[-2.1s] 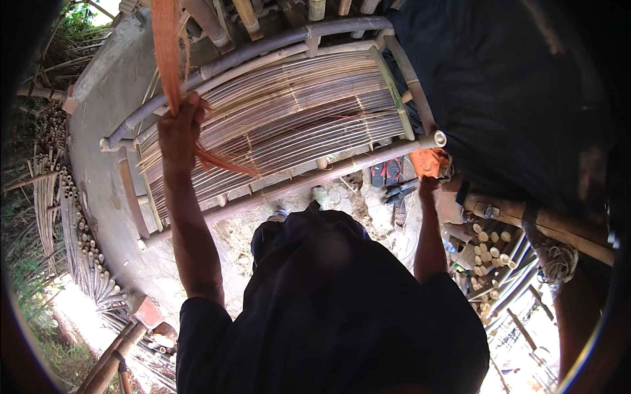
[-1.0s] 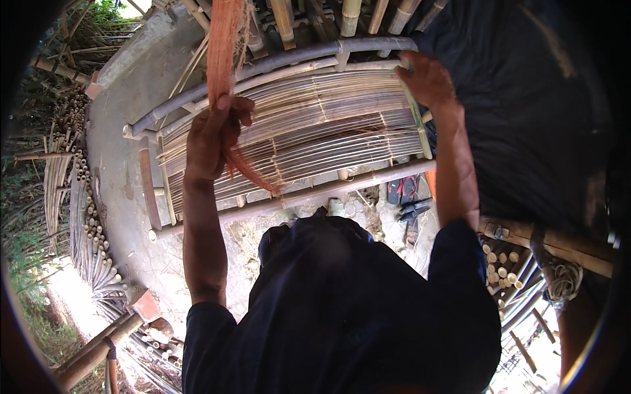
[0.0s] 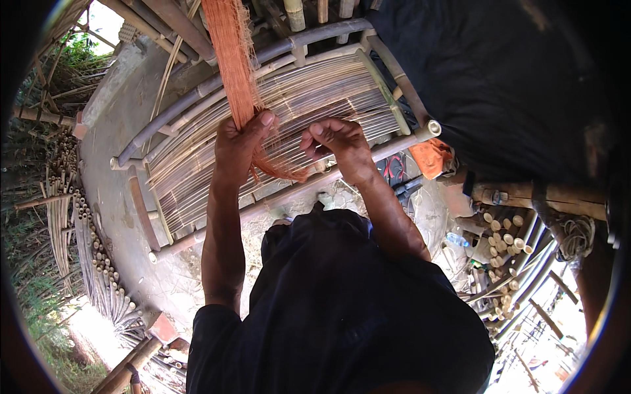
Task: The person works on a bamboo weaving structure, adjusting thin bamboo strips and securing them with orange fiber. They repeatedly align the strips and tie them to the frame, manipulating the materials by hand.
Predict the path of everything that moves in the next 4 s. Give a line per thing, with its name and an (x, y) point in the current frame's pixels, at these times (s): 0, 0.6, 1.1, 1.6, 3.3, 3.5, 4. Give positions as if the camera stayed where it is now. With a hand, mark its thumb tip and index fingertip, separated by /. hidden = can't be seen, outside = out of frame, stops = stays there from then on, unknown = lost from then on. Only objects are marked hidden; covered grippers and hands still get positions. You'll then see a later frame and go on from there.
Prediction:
orange fiber bundle: (238, 79) (247, 64) (277, 52) (240, 69) (158, 95) (139, 94) (134, 90)
left hand: (266, 116)/(270, 118) (280, 98)/(286, 104) (324, 98)/(329, 104) (265, 98)/(272, 101) (173, 119)/(184, 117) (149, 119)/(159, 115) (141, 107)/(145, 105)
right hand: (315, 126)/(306, 134) (405, 241)/(409, 241) (362, 147)/(361, 132) (394, 210)/(391, 211) (426, 173)/(425, 175) (450, 178)/(451, 179) (430, 97)/(428, 97)

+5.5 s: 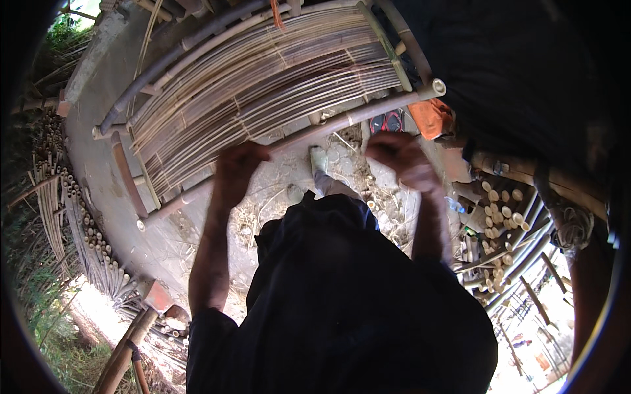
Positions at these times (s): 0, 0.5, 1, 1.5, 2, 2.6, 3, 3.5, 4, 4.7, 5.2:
thin orange fiber strand: (317, 150) (311, 211) hidden hidden hidden hidden hidden (246, 293) (239, 284) hidden hidden
left hand: (263, 153)/(266, 153) (239, 197)/(241, 200) (205, 227)/(214, 231) (146, 315)/(145, 309) (113, 326)/(109, 325) (118, 299)/(118, 293) (215, 313)/(213, 309) (219, 285)/(219, 283) (207, 262)/(210, 261) (207, 204)/(205, 206) (224, 195)/(217, 192)
right hand: (365, 154)/(366, 150) (391, 215)/(390, 218) (369, 231)/(370, 232) (357, 233)/(359, 234) (306, 314)/(307, 311) (293, 312)/(296, 311) (226, 325)/(220, 310) (274, 304)/(275, 300) (304, 321)/(296, 319) (445, 243)/(449, 234) (476, 158)/(473, 157)

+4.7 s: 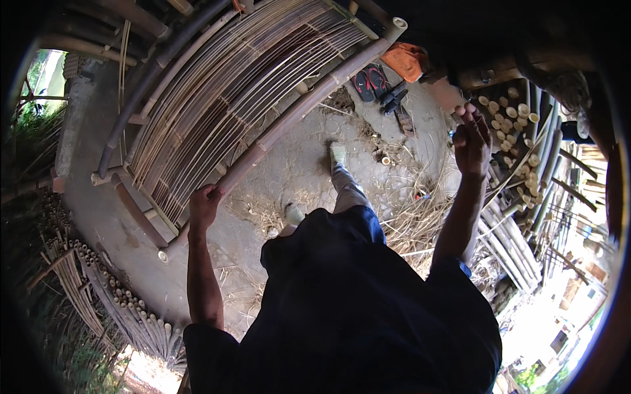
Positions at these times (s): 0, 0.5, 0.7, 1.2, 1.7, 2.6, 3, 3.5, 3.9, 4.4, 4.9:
thin orange fiber strand: hidden hidden hidden hidden outside outside outside outside outside outside (327, 0)
left hand: (221, 188)/(219, 193) (237, 177)/(229, 178) (264, 123)/(256, 111) (294, 87)/(290, 90) (264, 45)/(268, 45) (178, 28)/(179, 20) outside (274, 8)/(271, 8) outside/(268, 2) outside outside
right hand: (470, 115)/(468, 106) (455, 48)/(452, 48) (415, 56)/(409, 61) (349, 107)/(350, 111) outside outside outside (414, 4)/outside outside outside (327, 1)/(331, 7)

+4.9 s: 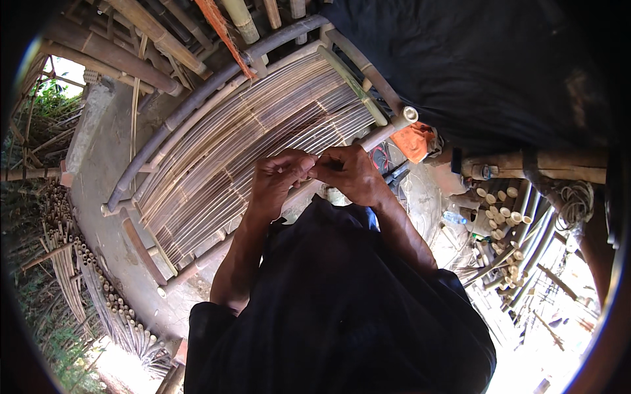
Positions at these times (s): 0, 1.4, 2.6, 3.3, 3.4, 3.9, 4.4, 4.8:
thin orange fiber strand: (314, 165) (319, 158) (324, 161) (347, 162) (350, 162) (322, 147) (326, 146) (352, 150)
left hand: (310, 162)/(314, 161) (314, 148)/(320, 148) (325, 166)/(326, 165) (340, 161)/(343, 161) (342, 159)/(345, 164) (342, 160)/(339, 161) (346, 154)/(339, 156) (347, 158)/(347, 158)
right hand: (312, 172)/(319, 170) (321, 168)/(320, 166) (328, 156)/(325, 154) (350, 167)/(350, 162) (356, 159)/(356, 157) (348, 151)/(353, 148) (339, 151)/(344, 155) (358, 151)/(362, 149)

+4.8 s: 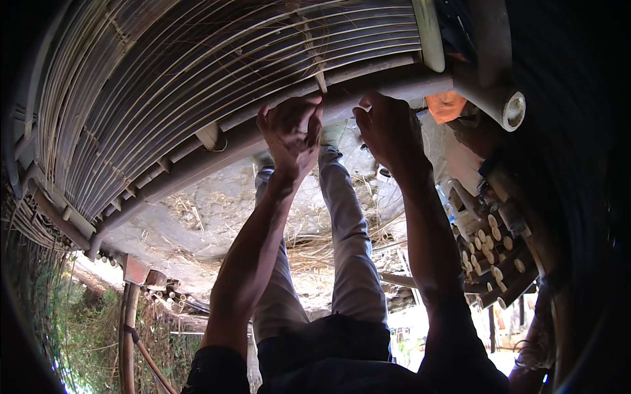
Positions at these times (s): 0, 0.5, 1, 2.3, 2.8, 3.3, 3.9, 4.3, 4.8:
thin orange fiber strand: (337, 98) (314, 101) (327, 111) (322, 101) (318, 102) (322, 99) (331, 120) (350, 96) (349, 100)
left hand: (319, 114)/(319, 115) (322, 118)/(320, 114) (321, 116)/(323, 111) (309, 102)/(309, 104) (317, 103)/(319, 101) (321, 105)/(322, 102) (331, 145)/(325, 143) (323, 131)/(333, 91) (317, 128)/(322, 89)
right hand: (352, 108)/(364, 103) (325, 107)/(324, 97) (333, 121)/(333, 118) (341, 107)/(341, 100) (329, 108)/(329, 96) (332, 105)/(328, 96) (336, 111)/(341, 118) (433, 93)/(398, 68) (385, 112)/(390, 124)

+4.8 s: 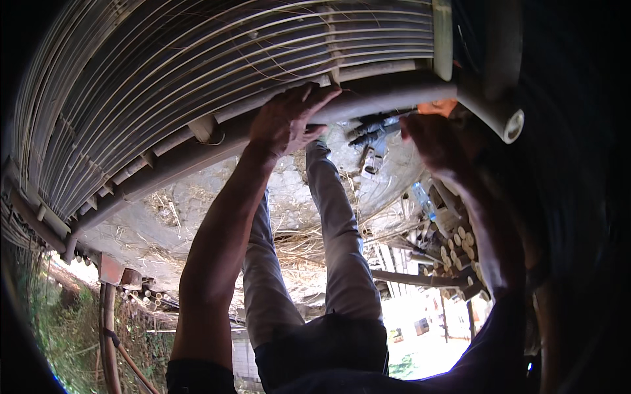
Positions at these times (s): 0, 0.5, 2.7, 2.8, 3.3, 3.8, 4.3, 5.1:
thin orange fiber strand: (365, 103) (337, 111) hidden hidden outside outside (181, 97) hidden
right hand: (401, 121)/(402, 134) (333, 161)/(334, 153) unknown

